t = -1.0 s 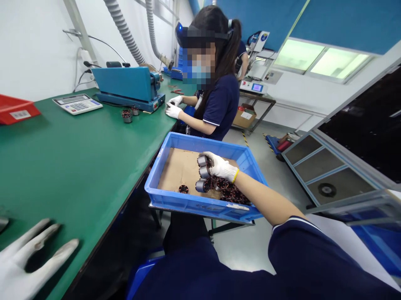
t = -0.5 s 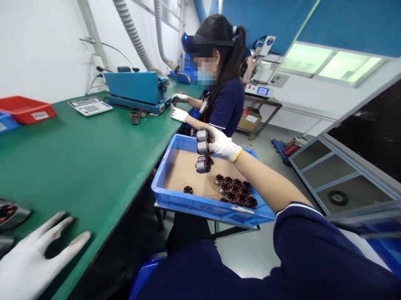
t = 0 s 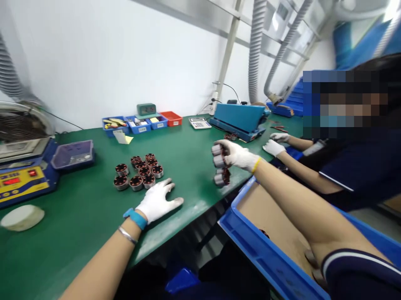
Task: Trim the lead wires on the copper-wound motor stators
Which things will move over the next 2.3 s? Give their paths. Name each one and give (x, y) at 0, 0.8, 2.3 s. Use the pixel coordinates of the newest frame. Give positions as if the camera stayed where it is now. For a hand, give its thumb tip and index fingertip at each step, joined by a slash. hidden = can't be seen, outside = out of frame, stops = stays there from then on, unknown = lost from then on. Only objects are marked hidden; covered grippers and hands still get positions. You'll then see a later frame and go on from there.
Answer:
bunch of copper-wound stators: (221, 165) (169, 170) (169, 170)
copper-wound stator: (264, 233) hidden (265, 205)
left hand: (182, 199)/(174, 185) (193, 209)/(183, 201) (181, 205)/(174, 195)
right hand: (222, 161)/(213, 143) (182, 167)/(186, 150) (256, 212)/(250, 194)

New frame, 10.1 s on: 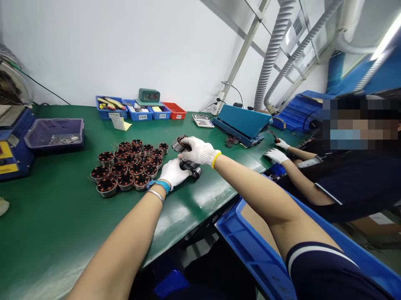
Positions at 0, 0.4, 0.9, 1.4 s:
bunch of copper-wound stators: (187, 157) (185, 160) (193, 169) hidden
left hand: (190, 171)/(184, 165) (181, 169)/(175, 163) (187, 171)/(178, 161) (182, 181)/(178, 162)
right hand: (179, 156)/(179, 144) (174, 158)/(172, 149) (197, 166)/(200, 158) (181, 173)/(187, 168)

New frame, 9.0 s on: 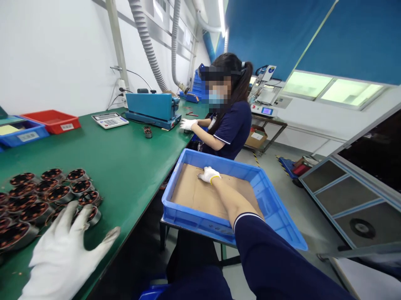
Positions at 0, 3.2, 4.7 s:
right hand: (200, 173)/(203, 170) outside outside/(8, 187)

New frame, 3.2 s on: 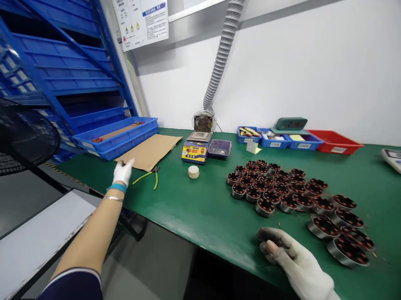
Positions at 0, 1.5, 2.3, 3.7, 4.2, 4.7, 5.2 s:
brown cardboard sheet: (149, 152) (164, 153) (164, 153) hidden hidden hidden hidden
copper-wound stator: hidden hidden (261, 202) (288, 246) (284, 238) (278, 234) (271, 228)
left hand: (143, 161)/(134, 160) (257, 215)/(249, 177) (267, 212)/(259, 205) (301, 261)/(288, 210) (303, 251)/(277, 208) (290, 248)/(276, 216) (288, 251)/(277, 219)
right hand: (267, 237)/(261, 233) (268, 194)/(299, 175) (290, 193)/(289, 200) (304, 239)/(302, 246) (295, 245)/(296, 248) (297, 243)/(303, 253) (288, 242)/(288, 247)

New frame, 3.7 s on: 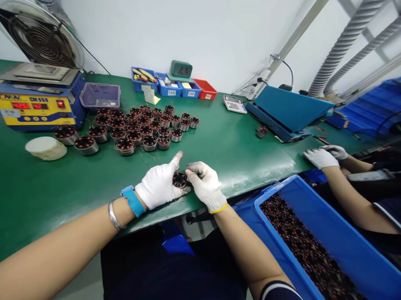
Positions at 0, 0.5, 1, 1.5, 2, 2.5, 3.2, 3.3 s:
copper-wound stator: (180, 180) (178, 175) (173, 175) (169, 173) (174, 180) (176, 182) stops
left hand: (188, 185)/(180, 152) (187, 179)/(172, 154) (181, 182)/(172, 161) (180, 184)/(173, 163) (184, 187)/(178, 179) (185, 186)/(182, 185) (183, 184)/(182, 186) (183, 184)/(183, 186)
right hand: (188, 170)/(187, 175) (185, 176)/(186, 177) (184, 175)/(188, 179) (180, 177)/(181, 180) (186, 176)/(191, 185) (186, 175)/(190, 177) (187, 176)/(191, 183) (187, 179)/(192, 186)

